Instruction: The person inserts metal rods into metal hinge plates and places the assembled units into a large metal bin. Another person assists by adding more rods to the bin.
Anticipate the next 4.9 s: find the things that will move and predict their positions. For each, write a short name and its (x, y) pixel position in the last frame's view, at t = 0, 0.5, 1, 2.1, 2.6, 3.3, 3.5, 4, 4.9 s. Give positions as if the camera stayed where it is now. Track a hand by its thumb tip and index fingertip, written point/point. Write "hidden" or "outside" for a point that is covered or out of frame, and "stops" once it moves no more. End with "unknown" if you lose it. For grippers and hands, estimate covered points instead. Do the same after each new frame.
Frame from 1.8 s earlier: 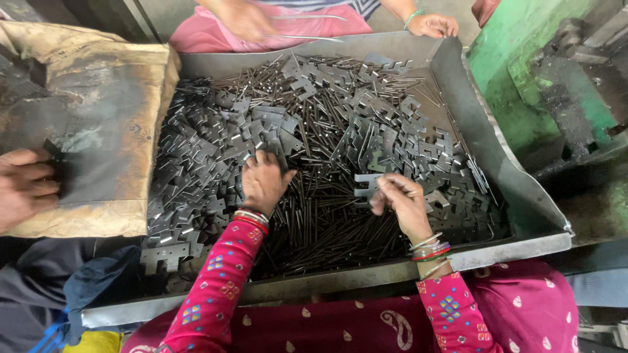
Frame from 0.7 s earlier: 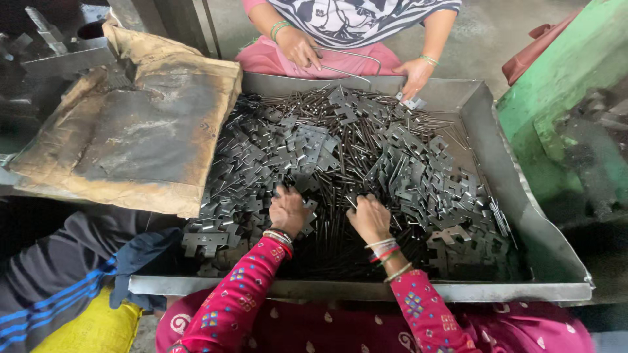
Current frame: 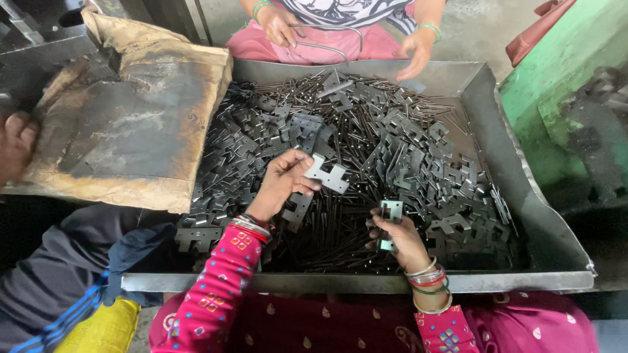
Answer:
notched metal hinge plate: (391, 224) (395, 221) (399, 219) (142, 139) (142, 139) hidden hidden hidden hidden
notched metal hinge plate: (327, 174) (322, 177) (330, 163) (122, 142) (122, 142) hidden hidden hidden hidden
notched metal hinge plate: hidden hidden hidden hidden (407, 182) (370, 214) (411, 201) (366, 215) (227, 172)
notched metal hinge plate: hidden hidden hidden hidden hidden (311, 180) (312, 177) (360, 218) (216, 176)
left hand: (307, 160)/(310, 164) (312, 179)/(315, 173) (315, 165)/(322, 167) (277, 155)/(251, 136) (310, 206)/(297, 186) (309, 168)/(313, 175) (312, 167)/(316, 173) (366, 220)/(360, 200) (185, 134)/(165, 120)
right hand: (380, 217)/(376, 213) (382, 214)/(377, 210) (386, 207)/(379, 202) (374, 173)/(368, 159) (410, 173)/(403, 172) (361, 218)/(368, 209) (395, 199)/(395, 197) (380, 201)/(363, 202) (361, 211)/(372, 204)

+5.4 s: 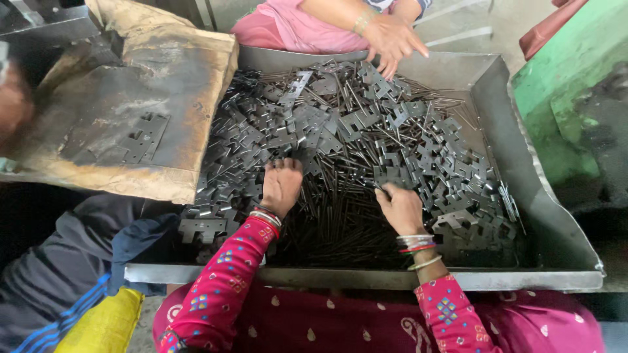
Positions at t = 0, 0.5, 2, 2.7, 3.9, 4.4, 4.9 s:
notched metal hinge plate: (392, 179) (468, 188) (414, 212) (360, 207) (164, 128) (164, 128) hidden
notched metal hinge plate: hidden hidden (327, 166) (357, 191) (161, 130) (161, 130) hidden
notched metal hinge plate: hidden hidden hidden hidden (462, 206) (413, 182) (411, 218)
left hand: (296, 176)/(296, 165) (304, 170)/(305, 159) (308, 144)/(309, 156) (343, 194)/(346, 185) (300, 199)/(300, 188) (302, 195)/(290, 184) (317, 161)/(322, 166)
right hand: (376, 192)/(383, 191) (448, 186)/(444, 173) (411, 196)/(399, 194) (373, 203)/(366, 197) (478, 189)/(470, 195) (407, 185)/(415, 183) (415, 197)/(403, 198)

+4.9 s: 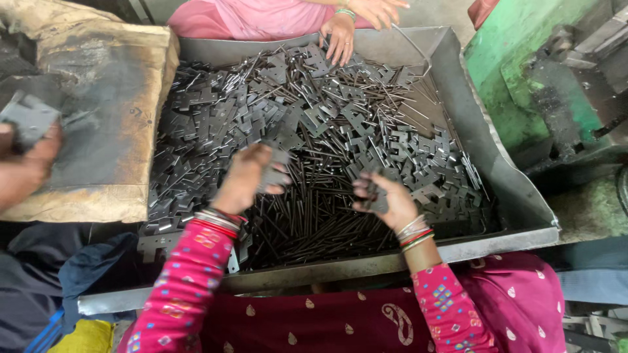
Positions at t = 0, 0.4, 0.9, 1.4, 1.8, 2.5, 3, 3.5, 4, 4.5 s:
notched metal hinge plate: (376, 194) (303, 183) (199, 167) (74, 148) hidden hidden hidden hidden hidden hidden
notched metal hinge plate: (274, 169) (285, 163) (181, 159) (50, 154) hidden hidden hidden hidden hidden hidden
notched metal hinge plate: hidden hidden hidden (385, 167) (353, 188) (345, 172) (347, 192) (208, 175) (58, 157) (58, 157)
notched metal hinge plate: hidden hidden hidden hidden hidden (230, 125) (332, 183) (192, 173) (36, 162) (36, 162)
left hand: (271, 150)/(279, 155) (281, 178)/(281, 153) (99, 135)/(65, 106) (270, 172)/(269, 155) (268, 179)/(270, 156) (212, 126)/(208, 107) (334, 196)/(327, 183) (187, 134)/(184, 125) (122, 125)/(97, 113) (222, 159)/(217, 154)
right hand: (377, 173)/(365, 175) (330, 179)/(323, 178) (344, 173)/(351, 166) (425, 152)/(392, 158) (350, 172)/(341, 179) (341, 182)/(342, 176) (355, 173)/(339, 178) (345, 176)/(357, 169) (352, 171)/(360, 165) (406, 151)/(381, 158)

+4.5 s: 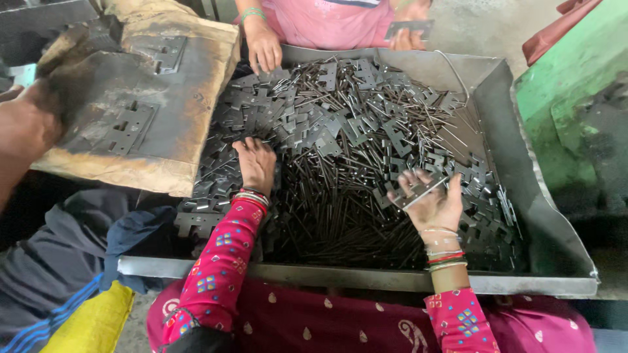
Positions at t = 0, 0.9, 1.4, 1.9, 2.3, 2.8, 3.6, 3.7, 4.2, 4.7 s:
notched metal hinge plate: (420, 190) (388, 198) (401, 212) (375, 204) hidden hidden (161, 125) stops
notched metal hinge plate: hidden (311, 162) (331, 161) (366, 209) hidden hidden (143, 129) stops
notched metal hinge plate: hidden hidden hidden hidden hidden (406, 192) (466, 201) (452, 192) (440, 186) (387, 214)
notched metal hinge plate: hidden (314, 193) (314, 193) (314, 193) (314, 193) (314, 193) (327, 186) (328, 185) (331, 169) (369, 197)
left hand: (264, 157)/(260, 152) (295, 152)/(293, 139) (316, 144)/(327, 168) (362, 217)/(359, 202) (277, 149)/(280, 139) (181, 127)/(160, 105) (322, 187)/(322, 182) (323, 177)/(326, 172) (318, 165)/(325, 150) (367, 204)/(365, 188)
right hand: (445, 178)/(417, 181) (385, 197)/(382, 192) (400, 195)/(389, 192) (376, 198)/(363, 198) (371, 201)/(382, 195) (401, 189)/(401, 184) (452, 190)/(453, 180) (436, 186)/(435, 180) (425, 187)/(430, 186) (392, 198)/(381, 196)

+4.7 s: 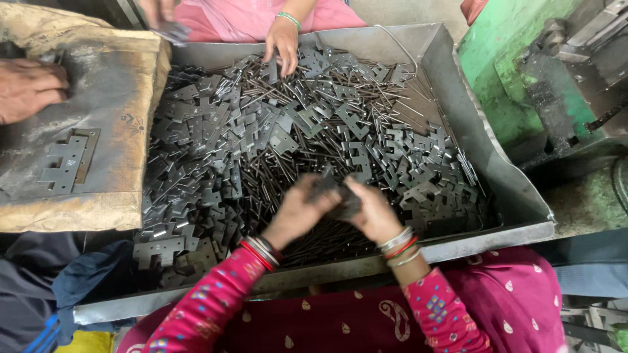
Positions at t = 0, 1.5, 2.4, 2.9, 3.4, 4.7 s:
notched metal hinge plate: (345, 201) (69, 163) (69, 163) hidden hidden hidden
notched metal hinge plate: (324, 188) (51, 169) (51, 169) hidden hidden hidden
notched metal hinge plate: hidden (386, 157) (279, 228) (367, 203) (342, 201) (16, 176)
notched metal hinge plate: hidden hidden hidden (269, 156) (284, 185) outside
left hand: (326, 194)/(321, 179) (244, 200)/(242, 200) (251, 218)/(243, 217) (247, 170)/(246, 154) (252, 168)/(273, 173) (115, 150)/(83, 137)
right hand: (350, 183)/(340, 183) (411, 153)/(399, 151) (282, 233)/(286, 226) (364, 177)/(357, 179) (333, 210)/(329, 207) (377, 181)/(383, 173)

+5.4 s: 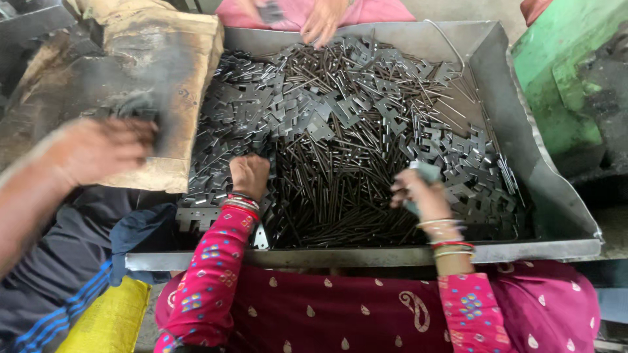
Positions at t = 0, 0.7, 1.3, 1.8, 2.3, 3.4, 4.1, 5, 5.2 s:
notched metal hinge plate: (422, 184) (357, 215) (413, 202) (402, 202) (370, 205) (121, 121) (136, 136) stops
notched metal hinge plate: hidden (313, 171) (318, 209) (319, 198) (365, 209) hidden (124, 139) stops
notched metal hinge plate: hidden hidden hidden hidden hidden hidden (395, 198) (338, 225) (346, 212)
notched metal hinge plate: hidden hidden hidden hidden hidden hidden hidden (313, 182) (291, 155)
left hand: (260, 171)/(258, 169) (297, 148)/(304, 155) (297, 188)/(306, 175) (312, 193)/(315, 187) (369, 212)/(368, 193) (146, 124)/(129, 114) (277, 194)/(275, 194) (304, 184)/(304, 172) (273, 133)/(289, 129)
right hand: (409, 174)/(402, 178) (359, 226)/(360, 215) (417, 179)/(411, 184) (390, 194)/(386, 190) (378, 185)/(367, 180) (383, 161)/(387, 153) (392, 174)/(378, 189) (343, 238)/(339, 224) (344, 220)/(345, 212)

